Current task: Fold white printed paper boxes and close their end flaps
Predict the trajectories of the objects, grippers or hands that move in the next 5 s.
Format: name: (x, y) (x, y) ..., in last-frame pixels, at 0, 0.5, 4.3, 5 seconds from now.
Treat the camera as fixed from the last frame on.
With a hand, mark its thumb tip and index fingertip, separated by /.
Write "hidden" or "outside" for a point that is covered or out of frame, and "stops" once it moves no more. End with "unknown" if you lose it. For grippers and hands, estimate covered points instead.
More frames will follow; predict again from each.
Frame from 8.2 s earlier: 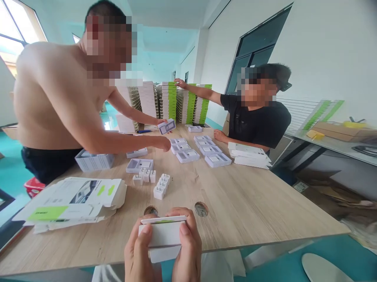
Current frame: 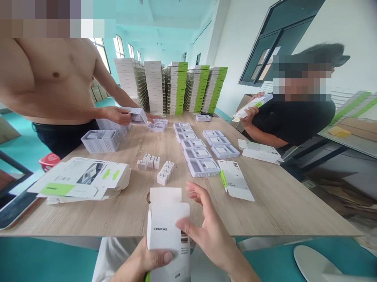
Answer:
white printed paper box with green hang tab: (168, 237) (174, 245) (162, 270) (159, 278)
left hand: (171, 255)/(182, 228) (177, 251)/(185, 239) (150, 273)/(149, 237) outside/(148, 236)
right hand: (178, 223)/(181, 190) (186, 232)/(189, 224) (170, 257)/(159, 239) (170, 253)/(150, 225)

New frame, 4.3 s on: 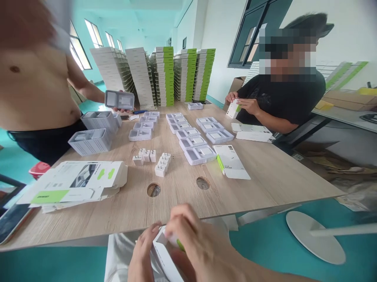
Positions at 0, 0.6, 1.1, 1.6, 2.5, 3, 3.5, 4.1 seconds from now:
white printed paper box with green hang tab: (169, 257) (167, 264) (167, 263) (159, 252) (169, 249) (170, 253) (170, 251) (174, 252)
left hand: (159, 260)/(154, 229) (170, 268)/(152, 228) (161, 261)/(148, 231) (167, 261)/(141, 224) (172, 258)/(151, 223) (151, 235)/(152, 220) (150, 241)/(155, 225) (161, 230)/(164, 221)
right hand: (175, 244)/(162, 229) (175, 240)/(152, 218) (170, 261)/(157, 238) (177, 253)/(172, 250) (185, 248)/(177, 234) (186, 214)/(178, 216) (186, 225)/(177, 218) (183, 227)/(179, 224)

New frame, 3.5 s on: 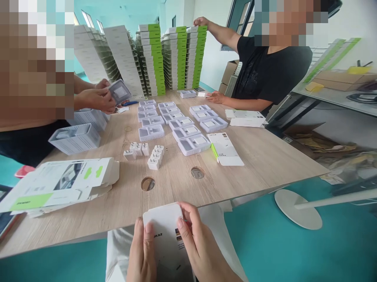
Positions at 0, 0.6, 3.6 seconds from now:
white printed paper box with green hang tab: (167, 243) (169, 244) (161, 229)
left hand: (146, 235)/(150, 219) (156, 224)/(160, 214) (157, 210)/(154, 215)

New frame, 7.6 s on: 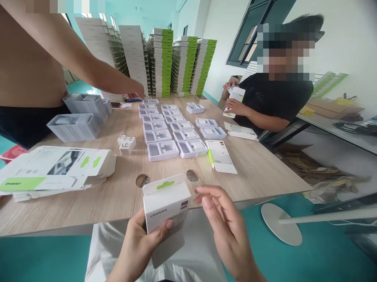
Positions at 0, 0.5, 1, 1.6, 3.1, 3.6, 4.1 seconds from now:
white printed paper box with green hang tab: (166, 217) (165, 239) (163, 245) (165, 249) (141, 268) (143, 267) (153, 262)
left hand: (173, 216)/(171, 209) (166, 241)/(167, 219) (167, 245)/(169, 226) (169, 251)/(174, 237) (124, 273)/(155, 226) (126, 238)/(157, 224) unknown
right hand: (203, 197)/(194, 192) (185, 222)/(188, 227) (190, 235)/(189, 244) (187, 225)/(179, 217) (175, 260)/(160, 252) (158, 266)/(155, 267) (174, 227)/(161, 225)

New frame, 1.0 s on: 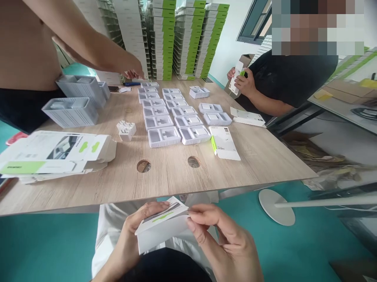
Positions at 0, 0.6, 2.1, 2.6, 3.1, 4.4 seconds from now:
white printed paper box with green hang tab: (163, 226) (166, 229) (143, 246) (145, 245) (154, 240) (156, 241)
left hand: (168, 226)/(170, 209) (170, 231)/(175, 219) (127, 249)/(157, 209) (128, 219)/(158, 206) unknown
right hand: (191, 218)/(189, 226) (187, 209)/(179, 201) (174, 240)/(161, 233) (158, 245)/(156, 244) (175, 210)/(162, 208) (167, 227)/(166, 216)

